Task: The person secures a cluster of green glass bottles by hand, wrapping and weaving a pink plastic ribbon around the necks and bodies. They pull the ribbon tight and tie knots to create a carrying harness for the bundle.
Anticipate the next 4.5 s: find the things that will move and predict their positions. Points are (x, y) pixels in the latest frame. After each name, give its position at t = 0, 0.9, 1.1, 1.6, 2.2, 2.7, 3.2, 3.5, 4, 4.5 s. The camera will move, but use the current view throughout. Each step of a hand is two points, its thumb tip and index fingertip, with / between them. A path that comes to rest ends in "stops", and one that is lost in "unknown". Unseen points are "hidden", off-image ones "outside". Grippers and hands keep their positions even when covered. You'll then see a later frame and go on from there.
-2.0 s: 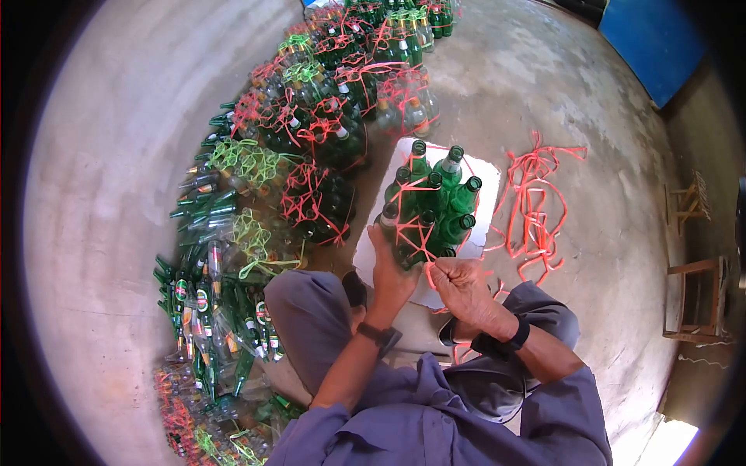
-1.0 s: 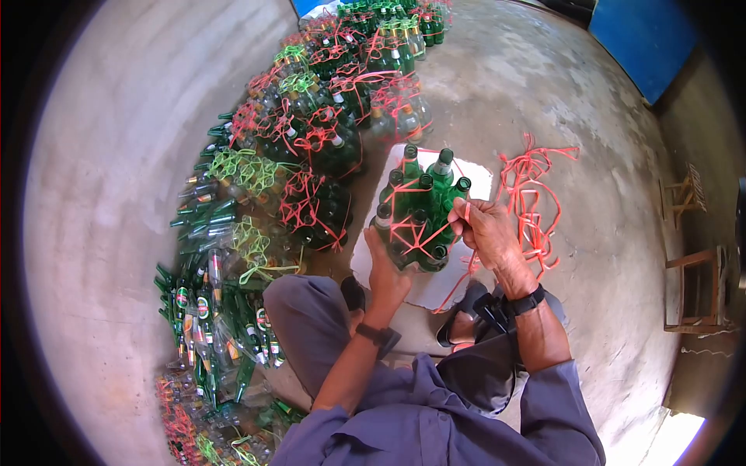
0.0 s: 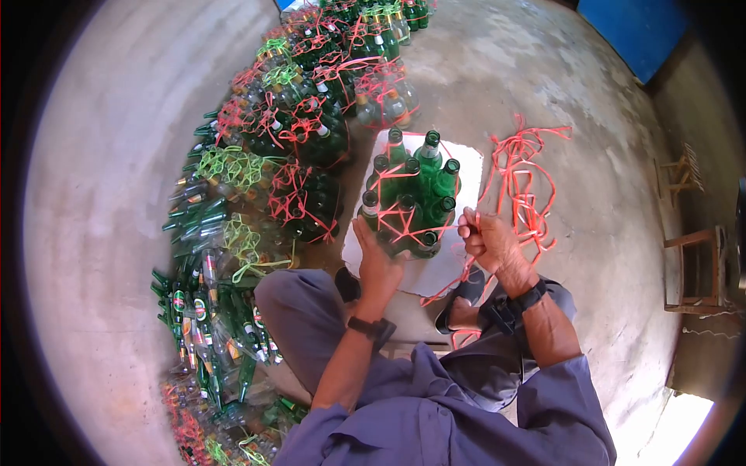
pink plastic ribbon: (434, 230) (451, 227) (447, 231) (444, 231) (453, 233) (424, 223) (408, 210) (407, 207) (420, 212) (445, 219)
left hand: (408, 255)/(357, 219) (450, 247)/(451, 208) (447, 248)/(448, 201) (447, 252)/(461, 192) (447, 250)/(465, 211) (399, 217)/(416, 190) (380, 189)/(389, 174) (383, 180)/(389, 178) (391, 186)/(399, 189) (449, 240)/(434, 205)
right hand: (468, 210)/(464, 225) (453, 225)/(450, 222) (446, 227)/(445, 226) (438, 224)/(441, 224) (451, 227)/(455, 240) (440, 224)/(442, 236) (432, 224)/(430, 232) (425, 217)/(420, 221) (448, 210)/(449, 221) (464, 212)/(466, 222)

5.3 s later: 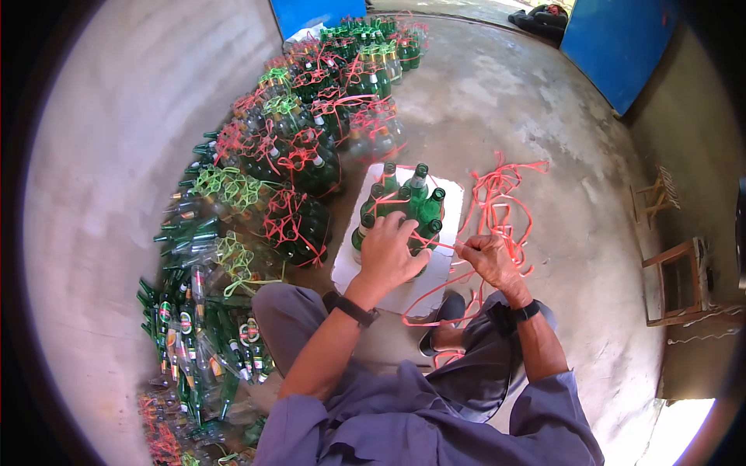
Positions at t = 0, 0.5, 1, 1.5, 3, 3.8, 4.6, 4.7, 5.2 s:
pink plastic ribbon: (438, 243) (424, 230) (426, 230) (423, 241) (436, 254) (448, 245) (430, 244) (429, 243) (438, 248)
left hand: (424, 253)/(415, 225) (423, 252)/(412, 223) (426, 251)/(423, 223) (448, 305)/(454, 288) (431, 278)/(434, 270) (436, 217)/(435, 204) (465, 249)/(470, 248) (467, 246)/(471, 248) (450, 263)/(453, 266)
right hand: (460, 250)/(465, 254) (431, 214)/(433, 217) (428, 211)/(430, 211) (432, 212)/(433, 216) (432, 211)/(433, 218) (440, 210)/(443, 221) stops

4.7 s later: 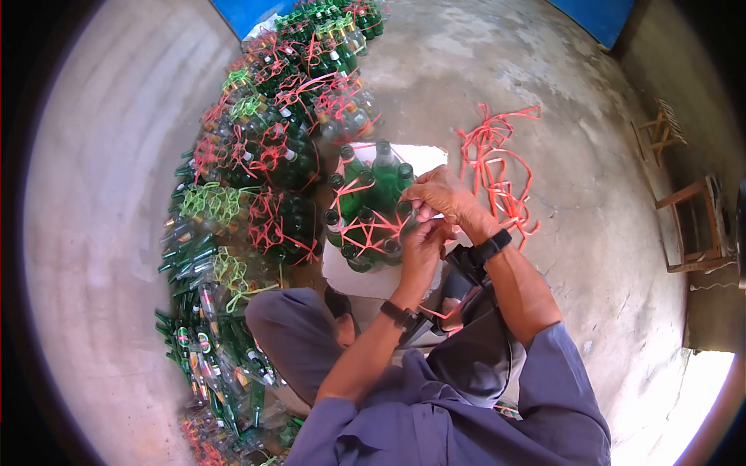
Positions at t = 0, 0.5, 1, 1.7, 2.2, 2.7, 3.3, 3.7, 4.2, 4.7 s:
pink plastic ribbon: (402, 230) (413, 233) (411, 265) (369, 281) (352, 279) (367, 293) (360, 298) (361, 296) (352, 301) (393, 281)
left hand: (447, 226)/(453, 226) (430, 248)/(435, 251) (394, 320)/(398, 321) (334, 321)/(337, 321) (317, 310)/(312, 305) (329, 329)/(328, 318) (330, 340)/(327, 334) (329, 328)/(331, 328) (286, 323)/(302, 326) (346, 306)/(344, 292)

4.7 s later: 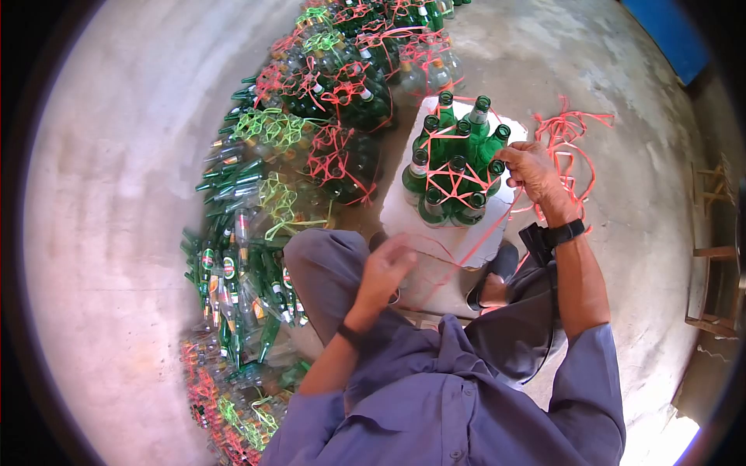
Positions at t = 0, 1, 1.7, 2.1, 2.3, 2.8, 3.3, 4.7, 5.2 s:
pink plastic ribbon: (466, 239) (464, 224) (392, 233) (395, 229) (410, 236) (435, 238) (439, 234) (430, 224) (427, 222)
left hand: (410, 254)/(410, 239) (437, 251)/(438, 258) (357, 251)/(367, 243) (363, 239)/(370, 233) (377, 236)/(383, 233) (413, 236)/(419, 232) (433, 245)/(438, 240) (424, 224)/(425, 218) (423, 226)/(422, 222)
right hand: (500, 154)/(501, 161) (498, 152)/(498, 160) (499, 152)/(503, 159) (499, 151)/(499, 161) (498, 152)/(499, 163) (509, 156)/(506, 161) (518, 153)/(525, 143) (440, 229)/(434, 231) (440, 231)/(449, 236)

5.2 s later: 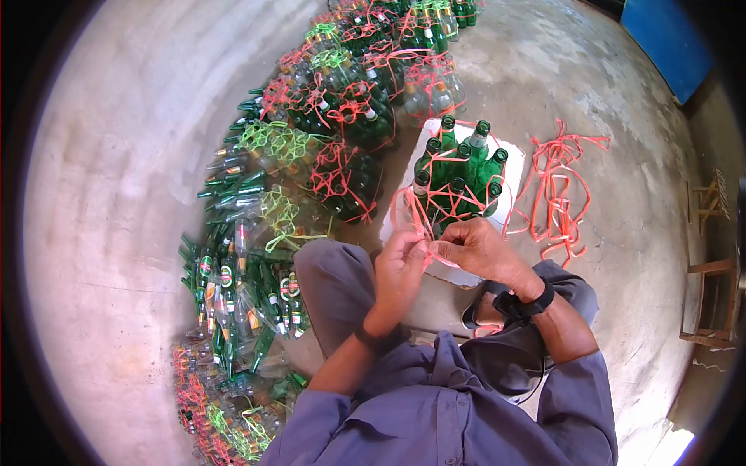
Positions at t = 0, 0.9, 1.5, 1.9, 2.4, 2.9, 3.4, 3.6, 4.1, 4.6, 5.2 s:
pink plastic ribbon: (427, 239) (421, 237) (419, 239) (418, 238) (429, 238) (421, 222) (421, 231) (418, 248) (446, 242) (484, 208) (482, 205)
left hand: (423, 243)/(422, 239) (401, 234)/(404, 233) (408, 236)/(411, 236) (407, 236)/(411, 233) (426, 251)/(428, 242) (401, 250)/(407, 250) (416, 329)/(417, 330) (424, 309)/(430, 303) (438, 253)/(442, 243) (472, 210)/(478, 203) (472, 189)/(473, 184)
right hand: (439, 248)/(447, 253) (448, 228)/(452, 238) (433, 248)/(437, 243) (435, 256)/(439, 254) (436, 248)/(435, 251) (445, 231)/(443, 236) (447, 242)/(444, 245) (443, 272)/(450, 273) (459, 270)/(451, 263) (513, 185)/(512, 178) (506, 186)/(504, 190)

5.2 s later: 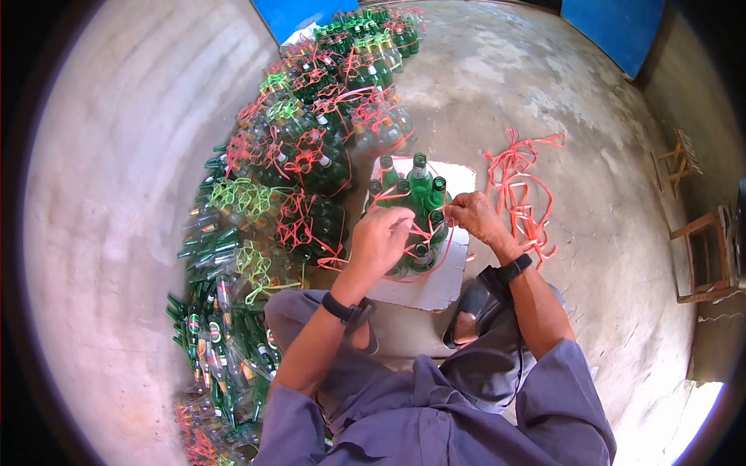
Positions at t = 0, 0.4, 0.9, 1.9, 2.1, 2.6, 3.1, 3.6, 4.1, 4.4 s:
pink plastic ribbon: (427, 233) (430, 226) (431, 223) (442, 245) (441, 245) (435, 244) (441, 247) (436, 231) (437, 227) (440, 224)
left hand: (409, 222)/(410, 217) (415, 211)/(419, 206) (426, 212)/(429, 206) (429, 249)/(425, 221) (427, 248)/(424, 224) (427, 247)/(421, 233) (428, 247)/(420, 233) (427, 247)/(421, 233) (426, 248)/(423, 231) (429, 251)/(426, 228)
right hand: (450, 209)/(450, 214) (449, 201)/(453, 211) (444, 200)/(452, 204) (461, 208)/(468, 226) (456, 212)/(466, 229) (437, 235)/(449, 241) (450, 250)/(453, 251) (445, 221)/(452, 220) (438, 207)/(443, 204) (450, 205)/(451, 204)

